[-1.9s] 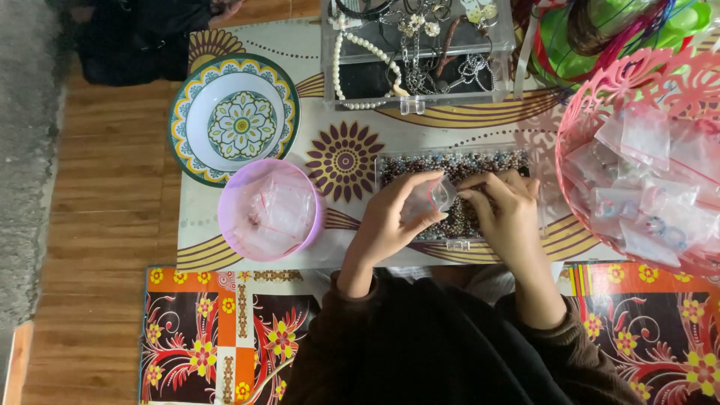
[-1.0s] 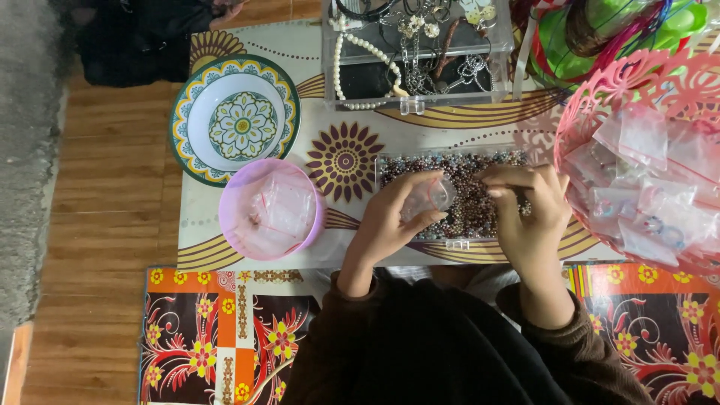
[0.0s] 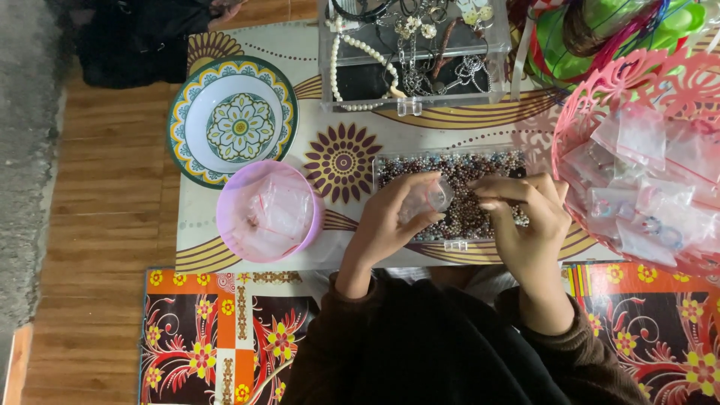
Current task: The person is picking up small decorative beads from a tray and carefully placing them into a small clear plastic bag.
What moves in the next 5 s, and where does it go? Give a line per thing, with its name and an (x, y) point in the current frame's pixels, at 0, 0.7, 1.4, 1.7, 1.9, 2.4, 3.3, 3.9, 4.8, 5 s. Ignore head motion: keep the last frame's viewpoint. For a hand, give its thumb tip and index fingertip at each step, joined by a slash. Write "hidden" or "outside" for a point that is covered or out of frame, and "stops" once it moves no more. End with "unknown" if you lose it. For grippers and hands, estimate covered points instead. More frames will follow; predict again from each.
dark metal tweezers: (498, 199) (499, 200) (485, 192) (494, 195) (488, 192) (493, 196) (496, 202) (489, 186) (499, 188) (486, 186)
right hand: (474, 198)/(476, 193) (476, 198)/(478, 196) (469, 193)/(471, 196) (475, 192)/(476, 190) (473, 192)/(476, 191) (478, 192)/(479, 193) (471, 197)/(474, 194) (471, 184)/(477, 187) (480, 188)/(483, 188) (470, 189)/(474, 187)

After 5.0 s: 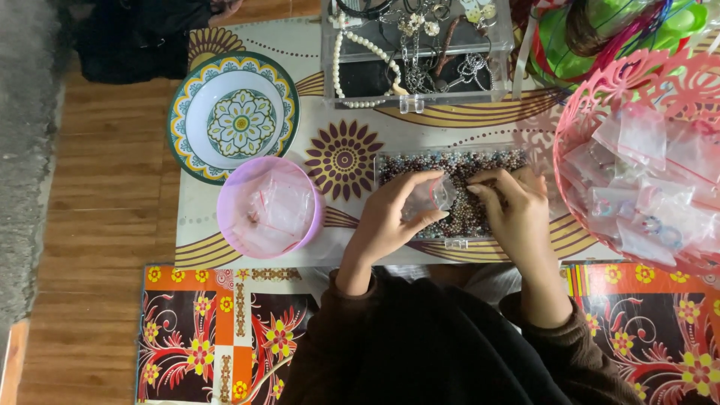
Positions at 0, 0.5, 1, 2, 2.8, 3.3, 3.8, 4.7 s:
small clear plastic bag: (429, 197) (428, 196) (430, 197) (429, 195) (430, 196) (426, 192) (411, 182) (416, 201)
dark metal tweezers: (488, 185) (497, 203) (477, 184) (494, 178) (473, 180) (494, 175) (485, 185) (455, 203)
left hand: (448, 216)/(442, 173) (445, 216)/(442, 173) (447, 217)/(441, 173) (445, 215)/(441, 172) (447, 216)/(442, 173) (435, 206)/(435, 169) (417, 195)/(413, 153) (425, 219)/(425, 177)
right hand: (472, 187)/(476, 185) (473, 197)/(474, 195) (462, 184)/(466, 185) (477, 174)/(480, 176) (454, 181)/(463, 181) (474, 171)/(477, 172) (468, 190)/(469, 185) (443, 213)/(448, 210)

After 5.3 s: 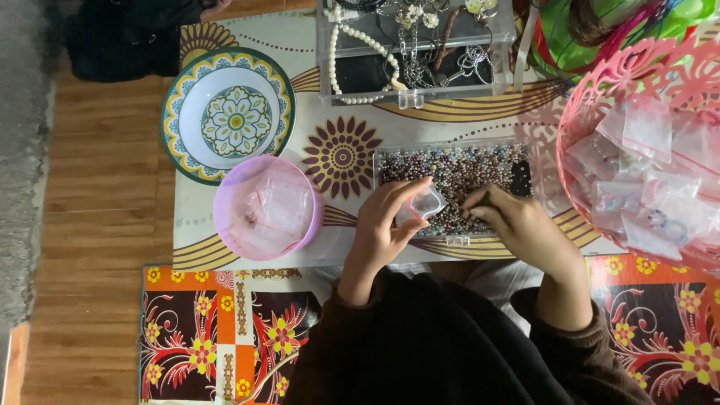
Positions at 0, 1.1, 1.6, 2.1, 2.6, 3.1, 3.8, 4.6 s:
dark metal tweezers: (479, 205) (467, 195) (457, 204) (459, 201) (460, 203) (482, 195) (461, 201) (482, 192)
right hand: (471, 214)/(467, 208) (456, 202)/(454, 198) (446, 211)/(448, 209) (446, 210)/(449, 206) (445, 211)/(451, 204) (463, 196)/(467, 196) (443, 206)/(451, 201) (462, 192)/(467, 192)

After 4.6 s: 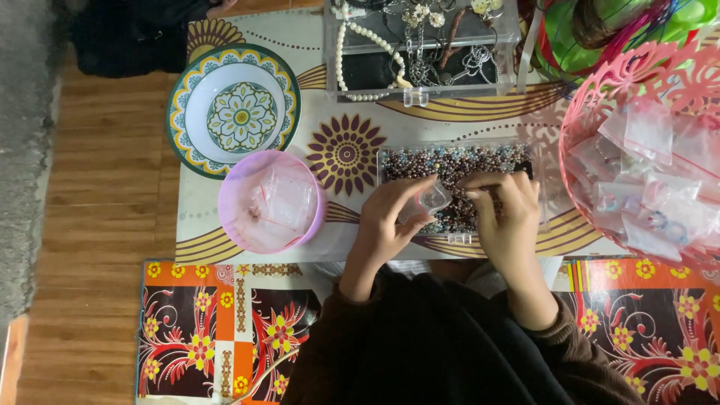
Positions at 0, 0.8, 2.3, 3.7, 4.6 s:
dark metal tweezers: (484, 189) (500, 207) (473, 197) (486, 197) (507, 209)
right hand: (464, 188)/(469, 189) (470, 208)/(474, 202) (455, 199)/(465, 198) (469, 197)/(473, 197) (491, 210)/(490, 203)

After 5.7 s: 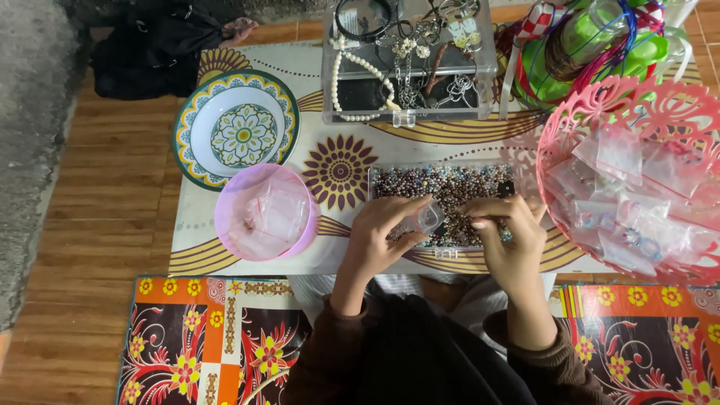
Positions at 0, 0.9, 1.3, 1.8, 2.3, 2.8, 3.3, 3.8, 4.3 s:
dark metal tweezers: (491, 218) (486, 207) (467, 217) (475, 214) (473, 213) (496, 222) (467, 215) (486, 216) (468, 212)
right hand: (467, 217)/(468, 214) (469, 208)/(470, 205) (452, 222)/(457, 217) (458, 218)/(460, 214) (458, 216)/(461, 212) (477, 222)/(477, 218) (455, 216)/(459, 213) (461, 217)/(464, 213) (453, 215)/(457, 211)

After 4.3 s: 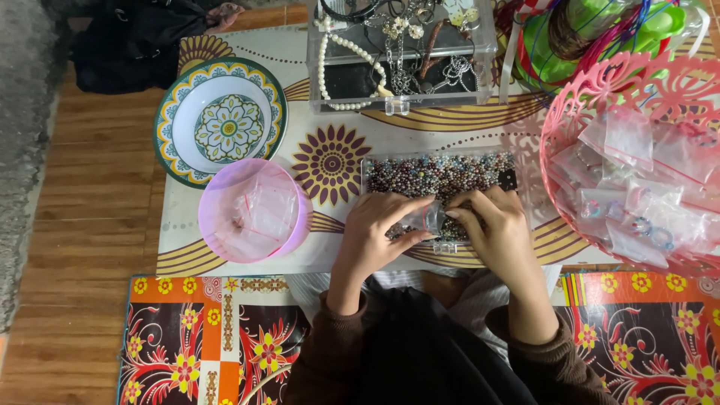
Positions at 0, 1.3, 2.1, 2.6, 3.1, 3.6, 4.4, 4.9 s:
small clear plastic bag: (422, 218) (418, 218) (391, 202) (373, 205) (452, 277) (454, 249) (447, 266) (450, 270)
dark metal tweezers: (465, 208) (467, 213) (487, 208) (489, 209) (510, 275) (507, 226) (498, 245) (499, 249)
left hand: (433, 235)/(432, 197) (432, 237)/(429, 196) (391, 210)/(386, 162) (356, 217)/(393, 156) (450, 296)/(462, 203) (437, 287)/(443, 225) (431, 295)/(401, 218) (435, 301)/(410, 218)
right hand: (450, 212)/(454, 208) (448, 217)/(454, 213) (471, 206)/(471, 203) (473, 209)/(473, 205) (492, 280)/(511, 270) (490, 221)/(505, 214) (473, 259)/(479, 253) (475, 254)/(483, 254)

